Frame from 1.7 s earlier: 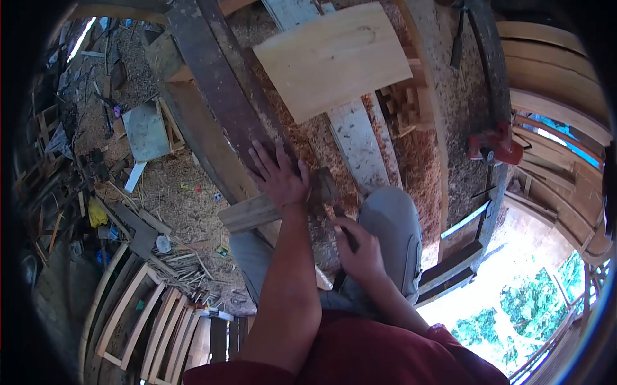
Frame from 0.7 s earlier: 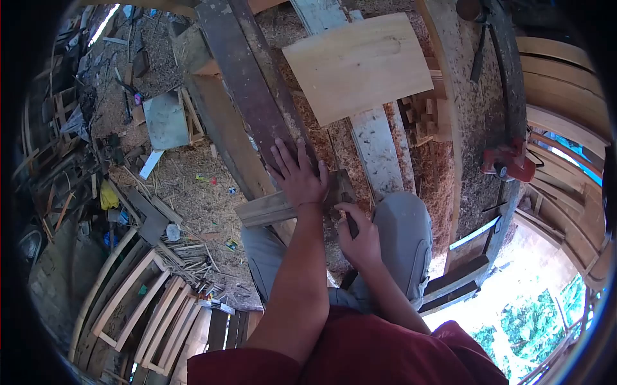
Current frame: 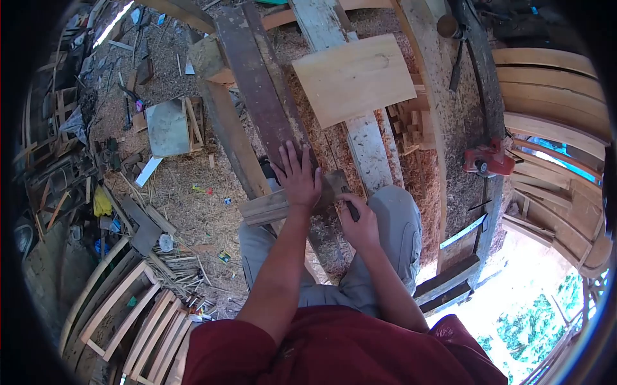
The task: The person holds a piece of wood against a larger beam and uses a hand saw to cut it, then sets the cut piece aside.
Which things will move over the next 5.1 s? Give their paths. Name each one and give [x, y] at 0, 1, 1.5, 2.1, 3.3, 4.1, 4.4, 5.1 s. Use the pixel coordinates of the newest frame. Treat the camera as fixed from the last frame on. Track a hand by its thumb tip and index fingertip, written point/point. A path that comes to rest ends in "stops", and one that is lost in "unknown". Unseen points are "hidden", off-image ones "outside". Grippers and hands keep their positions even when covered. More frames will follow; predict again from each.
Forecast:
hand saw with dark handle: [341, 191] [346, 185] [344, 185] [353, 204] [353, 203] [353, 204] [355, 207] [352, 198]
right hand: [344, 208]/[341, 195] [348, 212]/[354, 216] [347, 214]/[350, 222] [363, 227]/[369, 243] [357, 230]/[360, 243] [356, 222]/[360, 236] [358, 229]/[363, 243] [356, 223]/[359, 235]

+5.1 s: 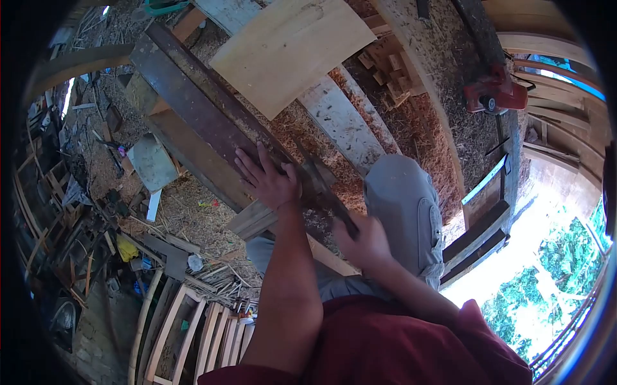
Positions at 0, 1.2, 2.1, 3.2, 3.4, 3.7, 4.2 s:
right hand: [340, 223]/[349, 233] [340, 228]/[351, 239] [332, 220]/[343, 229] [343, 230]/[351, 242] [333, 214]/[341, 222] [345, 221]/[354, 232] [338, 219]/[345, 232]

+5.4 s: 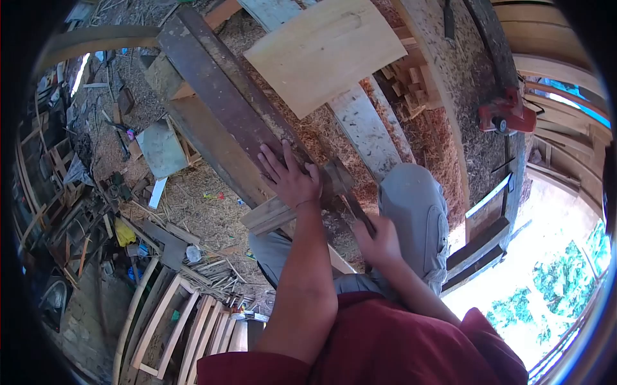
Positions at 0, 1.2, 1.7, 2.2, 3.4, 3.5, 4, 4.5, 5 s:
hand saw with dark handle: [345, 193] [357, 214] [345, 190] [359, 213] [346, 189] [352, 202] [347, 193] [352, 201] [352, 203]
right hand: [356, 219]/[364, 231] [362, 241]/[369, 249] [350, 212]/[355, 221] [364, 237]/[371, 248] [348, 211]/[357, 221] [360, 233]/[369, 243] [354, 226]/[365, 234] [354, 224]/[364, 233] [364, 237]/[370, 247]

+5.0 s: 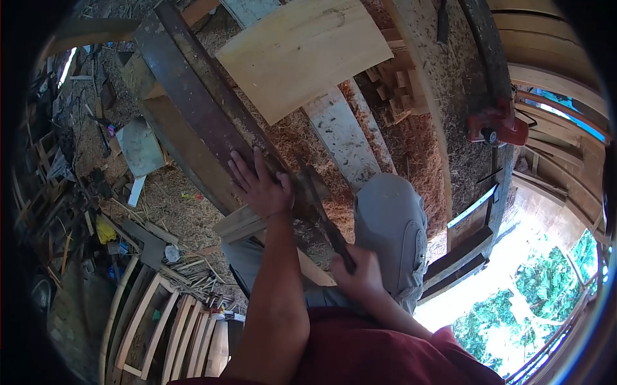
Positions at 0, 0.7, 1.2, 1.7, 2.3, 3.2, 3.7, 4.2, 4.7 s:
hand saw with dark handle: [324, 218] [321, 212] [331, 226] [320, 201] [324, 213] [334, 229] [320, 205] [329, 223] [322, 211]
right hand: [336, 254]/[343, 263] [328, 238]/[337, 250] [337, 255]/[345, 266] [322, 226]/[333, 236] [329, 240]/[337, 251] [340, 265]/[351, 273] [324, 238]/[335, 247] [332, 254]/[341, 263] [326, 231]/[331, 237]

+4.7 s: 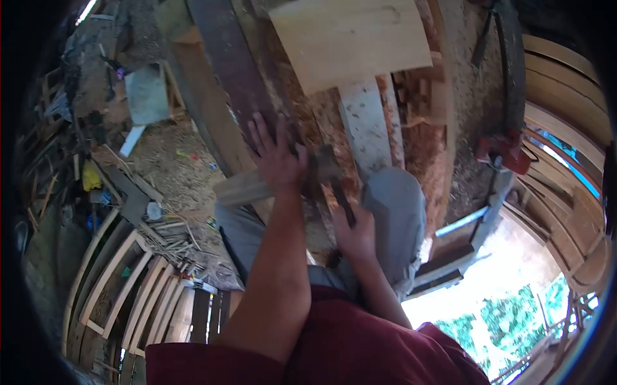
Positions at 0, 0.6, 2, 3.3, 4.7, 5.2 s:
hand saw with dark handle: [336, 189] [337, 185] [335, 178] [336, 186] [333, 173] [323, 174]
right hand: [338, 209]/[340, 217] [339, 207]/[343, 221] [343, 211]/[345, 224] [342, 216]/[345, 230] [337, 199]/[342, 213] [332, 176]/[341, 196]

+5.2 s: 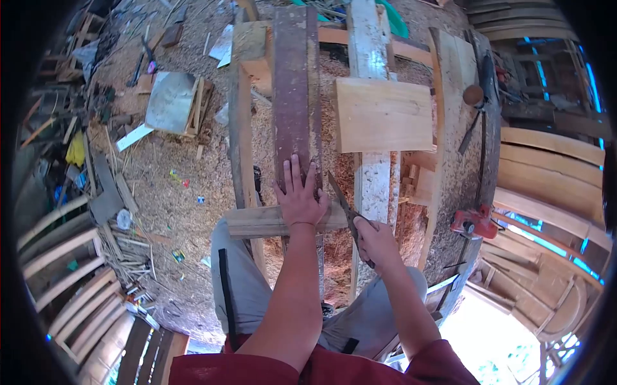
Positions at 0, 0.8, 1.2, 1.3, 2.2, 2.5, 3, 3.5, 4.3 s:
hand saw with dark handle: [350, 214] [405, 242] [410, 259] [408, 262] [410, 276] [406, 280] [412, 282] [418, 284] [408, 285]
short grey-brown wooden board: [287, 219] [291, 220] [290, 220] [290, 220] [292, 223] [292, 226] [294, 227] [294, 213] [285, 194]
left hand: [318, 190]/[312, 163] [316, 189]/[311, 165] [318, 188]/[312, 166] [317, 188]/[312, 169] [327, 233]/[347, 216] [328, 232]/[347, 215] [327, 233]/[329, 208] [329, 206]/[319, 197] [317, 181]/[314, 168]
right hand: [357, 217]/[361, 234] [408, 263]/[400, 268] [410, 278]/[401, 281] [407, 279]/[398, 281] [407, 292]/[398, 295] [402, 297]/[395, 299] [407, 298]/[398, 299] [412, 303]/[402, 303] [403, 305]/[395, 305]

